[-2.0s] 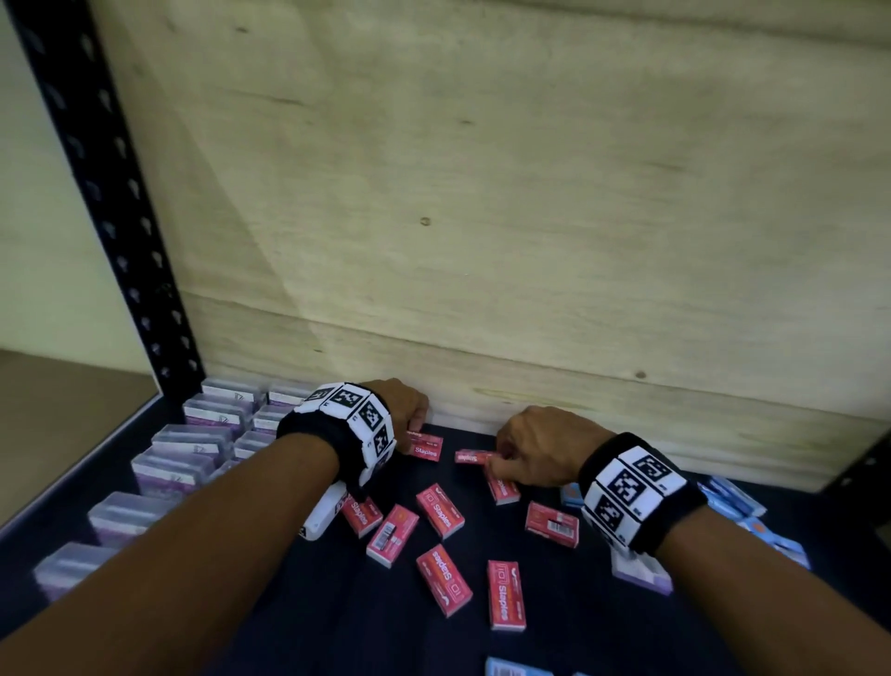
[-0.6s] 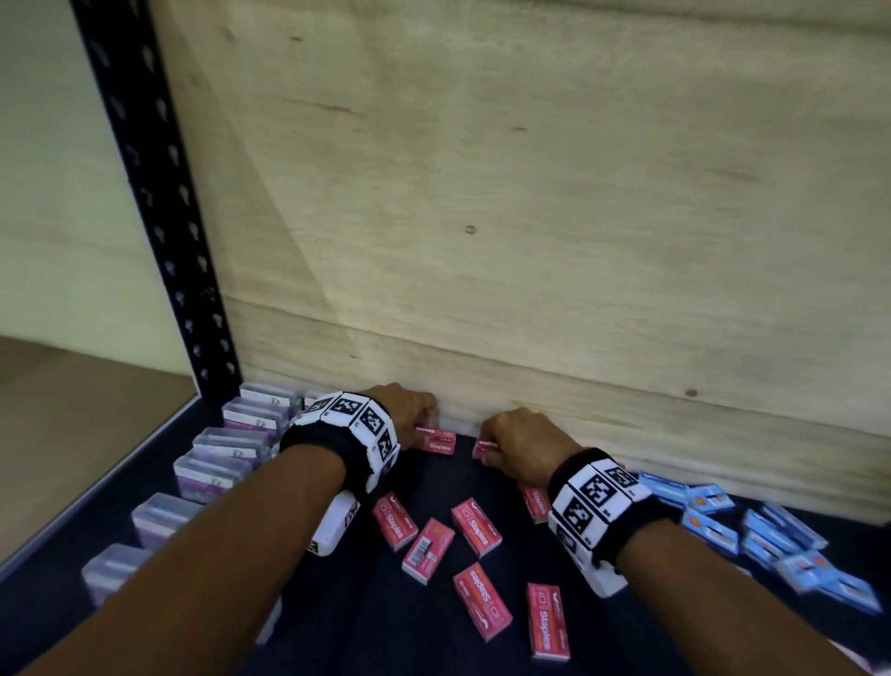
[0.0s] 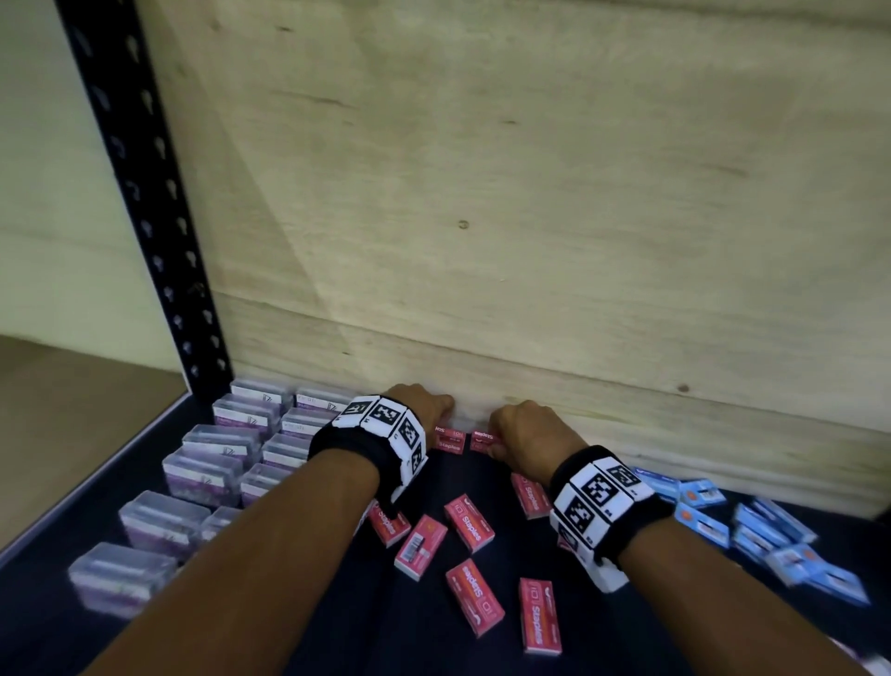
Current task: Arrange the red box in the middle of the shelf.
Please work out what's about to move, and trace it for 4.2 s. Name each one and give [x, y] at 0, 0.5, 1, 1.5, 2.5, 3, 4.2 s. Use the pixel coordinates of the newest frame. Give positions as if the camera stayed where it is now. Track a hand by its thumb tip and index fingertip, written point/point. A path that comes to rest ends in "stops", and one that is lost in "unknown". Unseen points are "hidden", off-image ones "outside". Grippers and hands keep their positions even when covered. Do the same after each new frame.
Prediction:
red staple box: [530, 495] [530, 495] [529, 494] [521, 506] [454, 469] [440, 469] [443, 454]
red staple box: hidden [542, 456] [556, 462] [586, 484] [525, 478] [508, 478] [489, 465]
left hand: [429, 436]/[441, 410] [442, 436]/[449, 373] [538, 520]/[499, 467] [531, 532]/[488, 492] [440, 471]/[447, 450] [427, 466]/[425, 442] [422, 449]/[424, 426]
right hand: [493, 446]/[497, 431] [559, 456]/[546, 443] [581, 456]/[569, 450] [597, 506]/[563, 466] [538, 481]/[531, 467] [523, 484]/[527, 459] [506, 465]/[509, 448]

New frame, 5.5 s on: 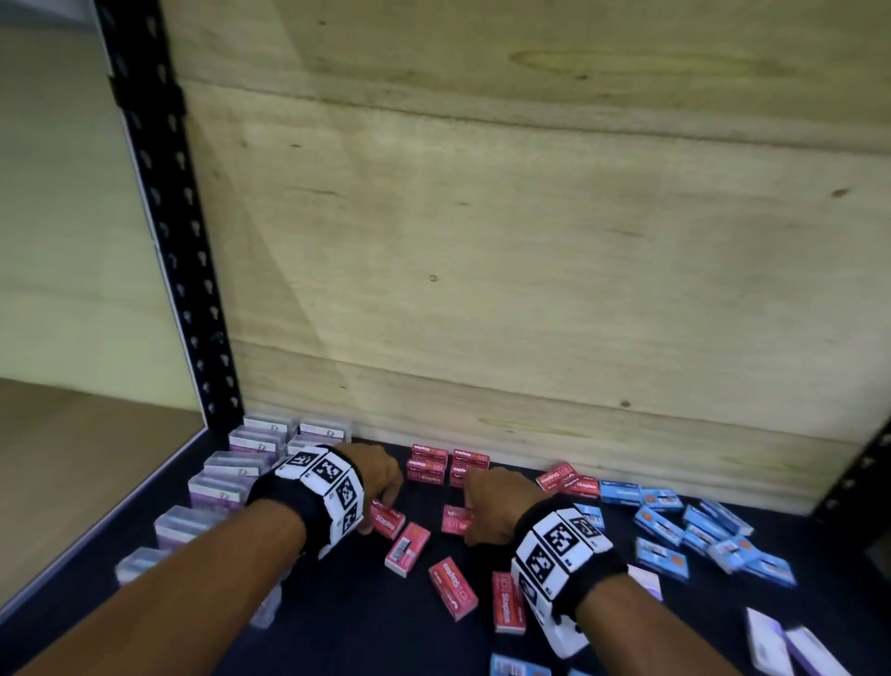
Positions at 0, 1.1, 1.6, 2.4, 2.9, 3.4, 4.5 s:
red staple box: [386, 520] [421, 491] stops
red staple box: [457, 520] [462, 496] [464, 497] stops
red staple box: [406, 548] [406, 548] [406, 548] [406, 548] [415, 547] [403, 537] [400, 527]
red staple box: [508, 602] [508, 602] [508, 602] [508, 602] [513, 603] [502, 569] [477, 548]
left hand: [365, 525]/[385, 499] [406, 485]/[410, 464] [408, 485]/[412, 463] [408, 520]/[384, 506] [396, 576]/[392, 542] [390, 538]/[394, 525] [378, 521]/[382, 500]
right hand: [470, 536]/[477, 508] [475, 504]/[480, 481] [477, 505]/[481, 483] [487, 518]/[510, 515] [500, 608]/[519, 575] [514, 594]/[518, 560] [498, 564]/[499, 532]

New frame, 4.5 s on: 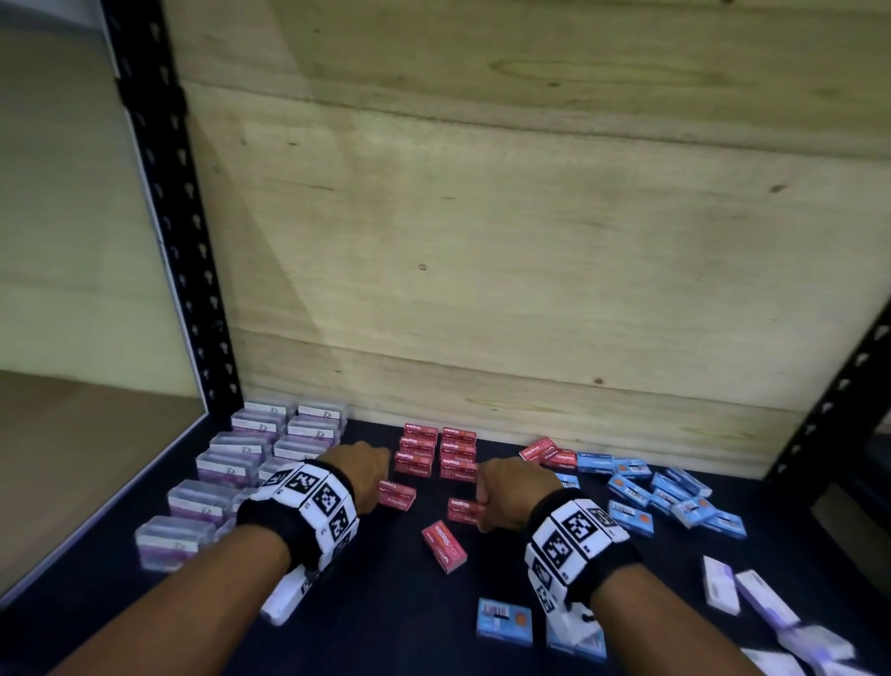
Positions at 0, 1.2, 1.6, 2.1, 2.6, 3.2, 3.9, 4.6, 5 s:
red staple box: [395, 495] [413, 483] stops
red staple box: [465, 512] [450, 492] [447, 490] [453, 489] stops
red staple box: [444, 546] [444, 546] [444, 546] [444, 546] [444, 546] [446, 547] [431, 550] [395, 524] [404, 522]
red staple box: hidden hidden hidden hidden hidden [527, 510] [516, 513] [485, 528] [476, 519]
left hand: [374, 490]/[378, 472] [399, 477]/[401, 456] [400, 481]/[402, 462] [397, 476]/[401, 451] [377, 483]/[378, 456] [428, 549]/[454, 528] [421, 561]/[450, 539] [385, 523]/[383, 511] [388, 523]/[390, 509]
right hand: [485, 524]/[485, 498] [471, 493]/[473, 474] [469, 493]/[469, 471] [474, 495]/[476, 470] [489, 497]/[490, 485] [539, 529]/[535, 500] [527, 515]/[527, 520] [503, 534]/[499, 515] [495, 516]/[492, 506]

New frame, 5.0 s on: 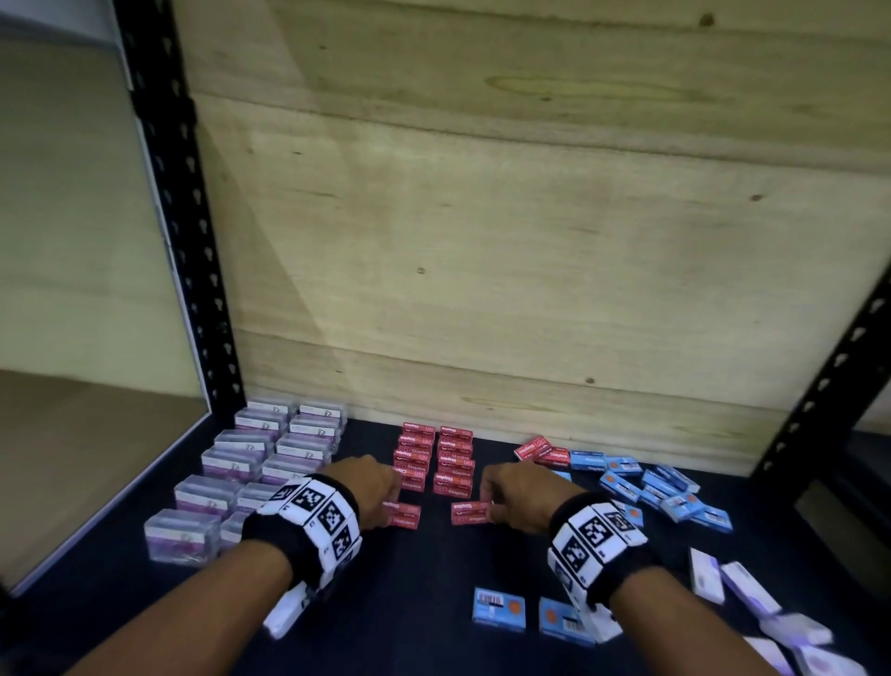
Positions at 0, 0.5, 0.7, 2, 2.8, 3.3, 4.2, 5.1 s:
red staple box: [472, 513] [455, 512] [451, 509] stops
red staple box: [532, 449] [532, 449] [532, 449] [532, 449] [527, 441] [466, 475] [394, 551] [368, 557]
red staple box: [553, 457] [553, 457] [553, 457] [553, 457] [552, 452] [520, 478] [463, 547] [459, 558]
left hand: [388, 517]/[389, 504] [390, 504]/[389, 490] [388, 498]/[388, 482] [514, 457]/[501, 445] [519, 455]/[506, 438] [459, 489]/[451, 468] [366, 549]/[417, 526] [369, 567]/[382, 548]
right hand: [490, 509]/[488, 501] [479, 511]/[475, 500] [474, 510]/[471, 497] [574, 457]/[573, 444] [561, 461]/[567, 440] [531, 503]/[538, 470] [472, 566]/[483, 548] [469, 576]/[475, 553]

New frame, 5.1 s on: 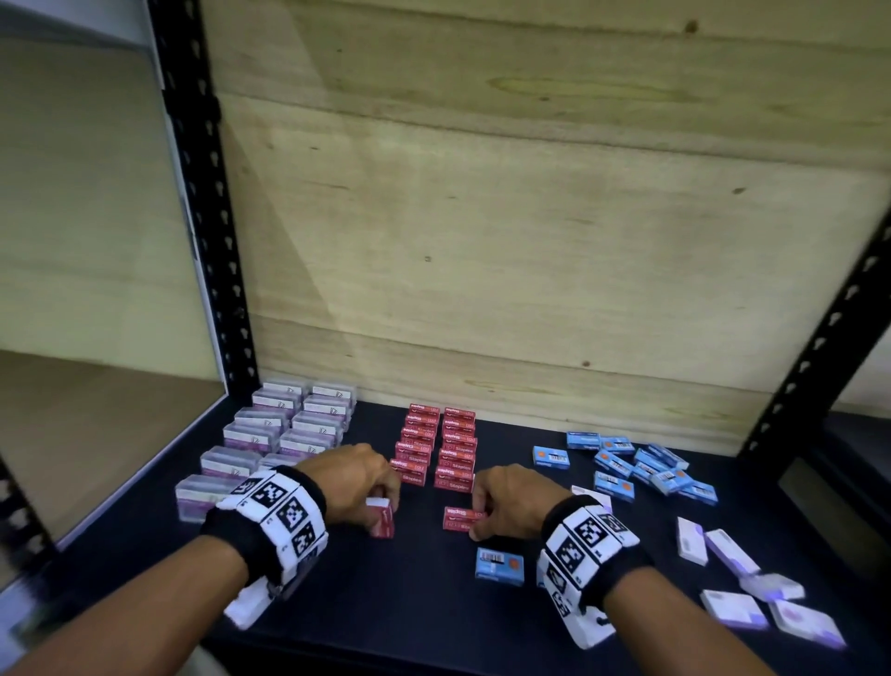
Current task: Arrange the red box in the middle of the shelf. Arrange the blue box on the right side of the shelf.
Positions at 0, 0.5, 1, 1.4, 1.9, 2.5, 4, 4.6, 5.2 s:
red staple box: [380, 517] [400, 503] [406, 495] [404, 494] [404, 493] [406, 500] [406, 500] [406, 500] hidden
red staple box: [464, 520] [457, 510] [448, 503] stops
blue staple box: [551, 457] [551, 457] [551, 457] [551, 457] [551, 457] [551, 457] [535, 431] [543, 427] hidden
left hand: [381, 526]/[393, 510] [393, 501]/[390, 487] [395, 489]/[399, 475] [393, 488]/[394, 475] [394, 492]/[393, 468] [456, 455]/[441, 449] [530, 419]/[523, 418] [543, 423]/[537, 406] [600, 458]/[603, 452]
right hand: [472, 537]/[478, 517] [473, 518]/[476, 501] [463, 509]/[468, 490] [463, 510]/[468, 491] [463, 510]/[466, 486] [565, 457]/[565, 443] [585, 432]/[584, 426] [607, 441]/[609, 433] [651, 461]/[638, 445]

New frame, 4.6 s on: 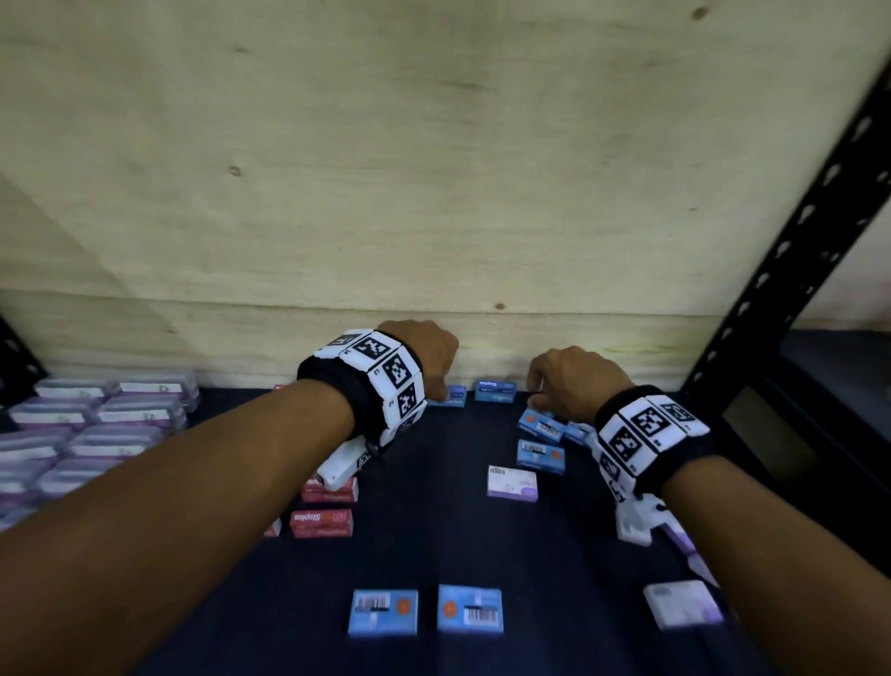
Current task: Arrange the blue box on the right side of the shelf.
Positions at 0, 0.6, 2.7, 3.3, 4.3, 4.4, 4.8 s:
blue staple box: [542, 425] [542, 428] [445, 420] [452, 415] stops
blue staple box: hidden [578, 412] [515, 406] [504, 411] stops
left hand: [448, 392]/[441, 369] [521, 429]/[527, 417] [430, 401]/[420, 407] [438, 406]/[430, 396] [438, 406]/[433, 392] [437, 407]/[432, 390] [444, 411]/[433, 367]
right hand: [532, 401]/[535, 389] [584, 417]/[570, 397] [525, 408]/[526, 396] [517, 414]/[521, 398] [514, 420]/[514, 403] [512, 421]/[514, 402] [547, 415]/[538, 391]

